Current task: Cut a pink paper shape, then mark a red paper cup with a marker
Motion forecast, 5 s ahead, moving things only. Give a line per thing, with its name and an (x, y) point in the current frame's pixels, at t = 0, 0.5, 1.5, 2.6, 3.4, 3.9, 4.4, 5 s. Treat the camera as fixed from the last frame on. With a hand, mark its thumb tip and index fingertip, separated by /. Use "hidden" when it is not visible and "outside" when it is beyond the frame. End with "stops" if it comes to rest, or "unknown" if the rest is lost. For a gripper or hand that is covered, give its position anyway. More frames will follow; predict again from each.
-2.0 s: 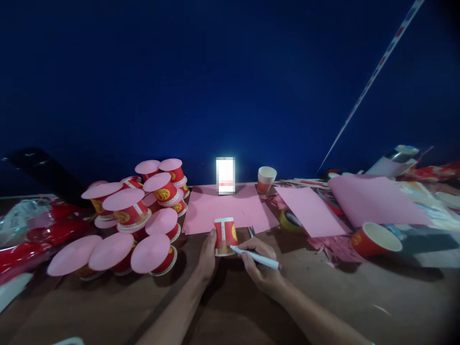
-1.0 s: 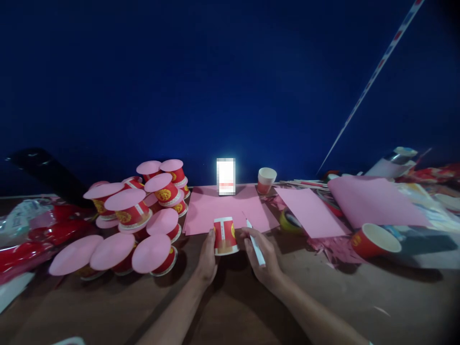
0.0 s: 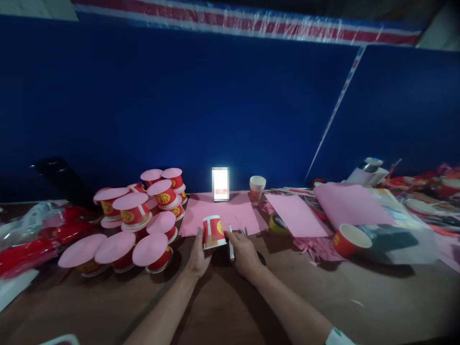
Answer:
red paper cup with gold emblem: (213, 232) (214, 231) (202, 259) (203, 260) (210, 252) (212, 254) (212, 250) (206, 247)
white marker pen: (231, 245) (232, 243) (226, 271) (223, 266) (226, 262) (228, 260) (228, 259) (229, 263)
left hand: (202, 227)/(216, 224) (203, 227)/(218, 225) (187, 255)/(201, 249) (185, 257)/(204, 248) (195, 258)/(206, 248) (203, 267)/(207, 249) (201, 263)/(207, 247) (205, 262)/(202, 244)
right hand: (235, 255)/(224, 232) (234, 252)/(226, 232) (223, 268)/(217, 255) (225, 273)/(215, 256) (225, 268)/(217, 253) (226, 263)/(219, 251) stops

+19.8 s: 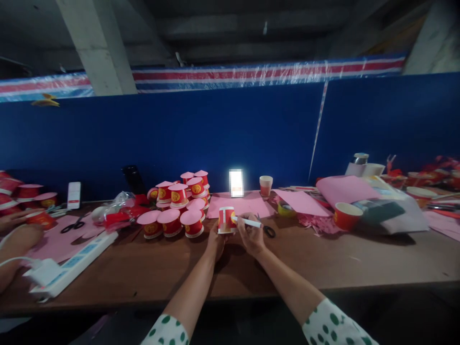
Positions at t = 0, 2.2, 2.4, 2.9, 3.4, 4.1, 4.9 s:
red paper cup with gold emblem: (226, 219) (225, 213) (226, 212) (231, 203) (236, 202) (236, 204) (239, 206)
white marker pen: (249, 222) (250, 207) (251, 196) (260, 203) (258, 197) (257, 204) (254, 205)
left hand: (229, 223)/(230, 219) (222, 218)/(223, 215) (224, 219)/(227, 219) (229, 205)/(230, 206) (233, 206)/(234, 204) (232, 207)/(231, 206) (237, 209)/(235, 207)
right hand: (240, 219)/(239, 221) (245, 204)/(241, 200) (245, 192)/(240, 189) (254, 199)/(251, 199) (253, 195)/(251, 194) (251, 203)/(249, 201) (249, 203)/(247, 200)

